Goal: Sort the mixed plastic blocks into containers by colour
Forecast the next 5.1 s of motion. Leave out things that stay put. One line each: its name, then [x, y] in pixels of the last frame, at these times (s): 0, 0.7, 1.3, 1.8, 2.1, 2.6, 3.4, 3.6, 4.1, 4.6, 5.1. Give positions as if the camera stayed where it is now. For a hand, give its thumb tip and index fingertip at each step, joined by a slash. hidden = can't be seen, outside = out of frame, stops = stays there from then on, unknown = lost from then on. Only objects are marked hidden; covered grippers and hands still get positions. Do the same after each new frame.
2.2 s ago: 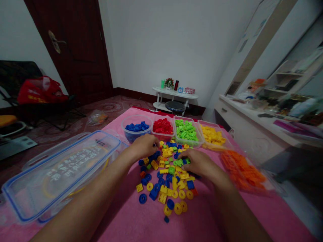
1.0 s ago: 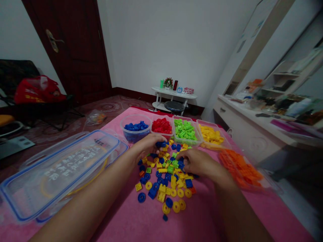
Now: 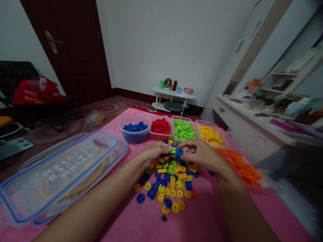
handful of blue blocks: [166, 155] [166, 153] [155, 134] hidden hidden hidden hidden hidden hidden hidden hidden
blue block: [180, 154] [178, 146] hidden hidden hidden hidden hidden hidden hidden hidden hidden
handful of green blocks: hidden hidden hidden hidden hidden [175, 159] [173, 163] [176, 159] [175, 148] [186, 131] hidden
left hand: [177, 148]/[174, 154] [173, 140]/[175, 150] [161, 126]/[163, 128] [164, 137]/[165, 131] [169, 153]/[173, 153] [168, 165]/[171, 162] [166, 170]/[167, 168] [169, 167]/[168, 165] [174, 149]/[176, 144] [169, 147]/[172, 144] [175, 162]/[181, 157]
right hand: [183, 157]/[177, 150] [181, 151]/[178, 142] [186, 138]/[182, 136] [184, 145]/[179, 142] [173, 158]/[170, 153] [177, 162]/[174, 157] [176, 164]/[173, 161] [177, 162]/[174, 159] [174, 144]/[173, 145] [183, 125]/[182, 125] [177, 146]/[173, 144]

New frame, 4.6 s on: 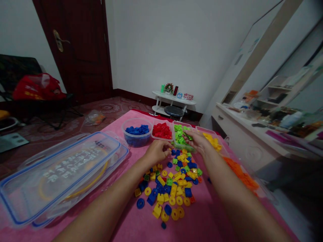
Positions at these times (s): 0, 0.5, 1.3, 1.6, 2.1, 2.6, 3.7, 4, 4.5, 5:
handful of blue blocks: hidden hidden hidden [172, 158] [170, 164] [171, 162] [142, 124] hidden hidden hidden
left hand: [170, 152]/[173, 150] [175, 168]/[181, 162] [162, 152]/[164, 151] [169, 159]/[174, 157] [170, 158]/[171, 157] [166, 166]/[166, 162] [149, 123]/[150, 120] [151, 130]/[152, 125] [160, 141]/[162, 141] [146, 158]/[147, 156]
right hand: [184, 131]/[183, 131] [177, 152]/[174, 149] [178, 160]/[173, 154] [176, 162]/[174, 158] [176, 161]/[175, 161] [174, 165]/[170, 160] [176, 148]/[174, 146] [151, 176]/[147, 165] [179, 160]/[175, 156] [205, 174]/[202, 167]

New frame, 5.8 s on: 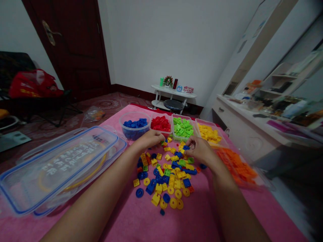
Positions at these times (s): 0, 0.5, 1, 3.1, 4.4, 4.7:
handful of blue blocks: hidden hidden hidden hidden [189, 144] [178, 141]
left hand: [164, 140]/[165, 142] [160, 138]/[162, 140] [156, 144]/[158, 142] unknown
right hand: [186, 152]/[186, 147] [186, 158]/[182, 151] [193, 155]/[185, 151] [197, 138]/[193, 136] [190, 146]/[186, 141] [183, 142]/[178, 135]

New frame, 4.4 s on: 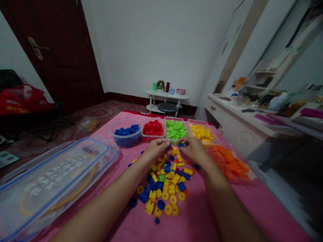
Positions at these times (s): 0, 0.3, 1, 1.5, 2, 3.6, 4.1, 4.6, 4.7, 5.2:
handful of blue blocks: [181, 145] [169, 143] [148, 128] hidden hidden hidden hidden hidden hidden hidden
handful of green blocks: hidden hidden hidden hidden hidden [153, 158] [165, 149] hidden hidden hidden
green square block: [161, 177] [161, 177] [161, 177] [161, 177] [164, 172] [172, 144] hidden hidden hidden hidden
left hand: [170, 143]/[171, 143] [167, 144]/[170, 143] [151, 122]/[153, 124] [153, 140]/[155, 140] [145, 176]/[153, 173] [152, 161]/[154, 158] [167, 141]/[172, 143] [179, 110]/[180, 115] [177, 118]/[175, 124] [154, 137]/[157, 137]
right hand: [182, 148]/[178, 143] [173, 144]/[168, 138] [171, 142]/[169, 135] [168, 170]/[166, 162] [164, 173]/[163, 169] [170, 149]/[171, 146] [174, 139]/[174, 136] [188, 133]/[186, 133] [182, 137]/[180, 137] [168, 151]/[162, 143]

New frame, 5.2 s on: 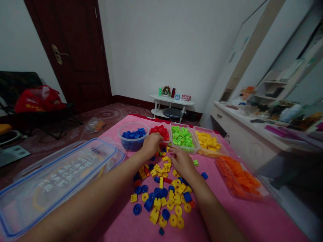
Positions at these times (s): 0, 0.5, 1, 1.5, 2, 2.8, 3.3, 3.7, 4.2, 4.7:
small green block: [195, 163] [195, 163] [195, 163] [195, 163] [195, 163] [164, 156] [165, 162] [183, 134] hidden hidden
left hand: [160, 142]/[163, 142] [158, 137]/[163, 135] [159, 137]/[163, 135] [165, 146]/[170, 141] [200, 219]/[196, 176] [155, 155]/[156, 156] [159, 148]/[160, 147] [161, 150]/[163, 148] [166, 149]/[164, 143] [151, 149]/[151, 149]
right hand: [173, 157]/[168, 149] [166, 151]/[165, 148] [163, 150]/[164, 147] [175, 167]/[169, 160] [194, 168]/[193, 159] [165, 158]/[161, 152] [170, 165]/[162, 160] [182, 135]/[181, 128] [166, 155]/[161, 152] [176, 146]/[174, 144]

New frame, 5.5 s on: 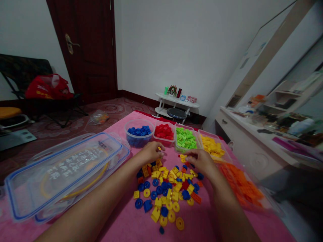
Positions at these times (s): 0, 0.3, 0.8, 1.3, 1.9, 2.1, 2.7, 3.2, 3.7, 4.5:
small yellow block: hidden hidden [176, 169] [171, 154] [186, 147] [204, 142] hidden hidden hidden hidden
handful of blue blocks: hidden hidden hidden hidden hidden hidden hidden [180, 172] [182, 172] [174, 163]
left hand: [162, 154]/[164, 151] [172, 148]/[170, 154] [160, 166]/[162, 162] [172, 149]/[169, 157] [174, 154]/[174, 158] [178, 168]/[181, 167] [178, 167]/[177, 168] [176, 171]/[181, 168] [175, 157]/[178, 155] [174, 148]/[182, 157]
right hand: [186, 158]/[184, 155] [179, 158]/[176, 157] [176, 172]/[171, 169] [174, 155]/[172, 148] [183, 150]/[183, 145] [201, 143]/[201, 143] [192, 153]/[189, 151] [188, 165]/[182, 162] [187, 175]/[181, 169] [178, 159]/[179, 148]

